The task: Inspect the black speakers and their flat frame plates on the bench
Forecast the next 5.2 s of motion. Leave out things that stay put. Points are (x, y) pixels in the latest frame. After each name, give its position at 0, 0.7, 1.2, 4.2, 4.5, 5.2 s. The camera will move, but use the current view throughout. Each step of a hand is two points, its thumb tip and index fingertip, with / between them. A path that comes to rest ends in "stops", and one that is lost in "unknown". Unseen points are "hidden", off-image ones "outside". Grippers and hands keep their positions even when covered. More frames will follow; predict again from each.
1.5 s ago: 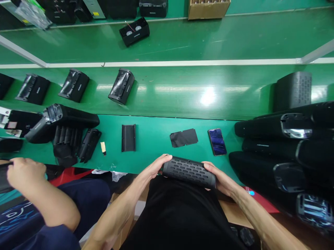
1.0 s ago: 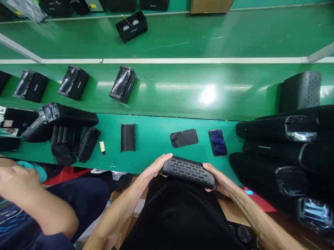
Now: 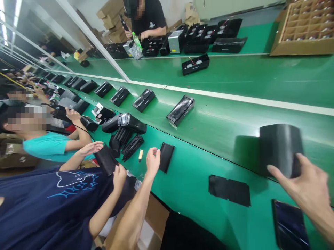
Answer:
black speaker with perforated grille: (281, 150) (299, 148) hidden outside stops
curved black grille plate: (166, 157) (188, 162) (219, 195) (225, 166) (219, 172) (238, 244)
left hand: (161, 150)/(160, 149) (179, 152)/(176, 152) (203, 179)/(192, 174) (210, 160)/(198, 152) (201, 166)/(192, 157) (203, 207)/(201, 204)
right hand: (270, 163)/(293, 155) (280, 163)/(316, 158) unknown

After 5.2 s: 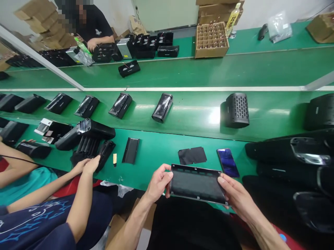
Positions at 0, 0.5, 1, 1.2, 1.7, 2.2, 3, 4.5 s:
left hand: (172, 172)/(172, 173) (174, 173)/(173, 174) (175, 174)/(173, 174) (176, 175)/(174, 174) (176, 178)/(174, 173) (175, 178)/(174, 171) (176, 178)/(174, 169) (175, 174)/(174, 169)

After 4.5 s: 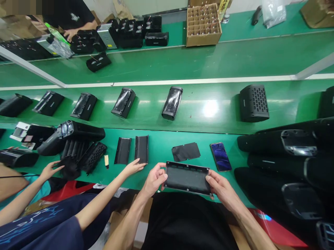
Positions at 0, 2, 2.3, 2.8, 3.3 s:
curved black grille plate: (187, 178) hidden hidden (147, 146) (166, 160)
black speaker body with logo: (172, 103) (172, 103) (169, 107) (163, 114) (170, 159)
right hand: (205, 174)/(205, 179) (184, 125)/(185, 130) unknown

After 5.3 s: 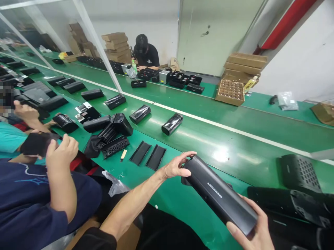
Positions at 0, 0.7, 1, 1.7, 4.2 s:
curved black grille plate: (187, 181) hidden hidden (221, 222) (239, 147)
black speaker body with logo: (219, 194) (218, 190) (221, 193) (216, 217) (236, 147)
left hand: (191, 174)/(196, 154) (189, 172)/(192, 160) unknown
right hand: (229, 215)/(241, 197) (250, 224)/(260, 196) (215, 210)/(228, 182) outside/(229, 223) (240, 155)/(236, 160)

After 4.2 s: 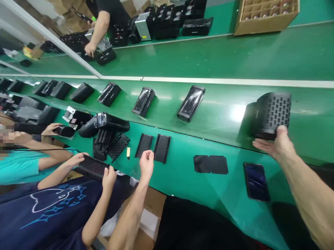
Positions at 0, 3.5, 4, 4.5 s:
curved black grille plate: (278, 115) outside stops
black speaker body with logo: (271, 116) (321, 154) stops
curved black grille plate: (162, 148) (190, 184) (189, 185) (194, 181)
black speaker body with logo: (191, 103) hidden hidden (238, 195)

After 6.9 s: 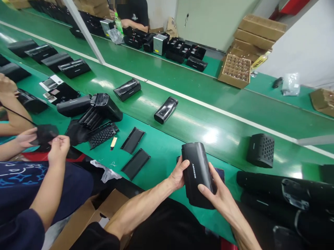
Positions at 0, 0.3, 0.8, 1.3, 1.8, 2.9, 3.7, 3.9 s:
curved black grille plate: (184, 170) (181, 160) (193, 200) (193, 209) (193, 220) (193, 220) (191, 201) (192, 201)
black speaker body with logo: (198, 174) (198, 166) (200, 189) (211, 180) (199, 206) (198, 207) (191, 203) (191, 202)
left hand: (189, 162)/(191, 157) (188, 157)/(184, 150) (185, 174)/(187, 153) (188, 174)/(197, 179) (182, 201)/(182, 177) (182, 202)/(179, 178) (179, 177)/(177, 173) (179, 177)/(178, 175)
right hand: (200, 187)/(209, 166) (197, 187)/(217, 179) (213, 209)/(217, 193) unknown

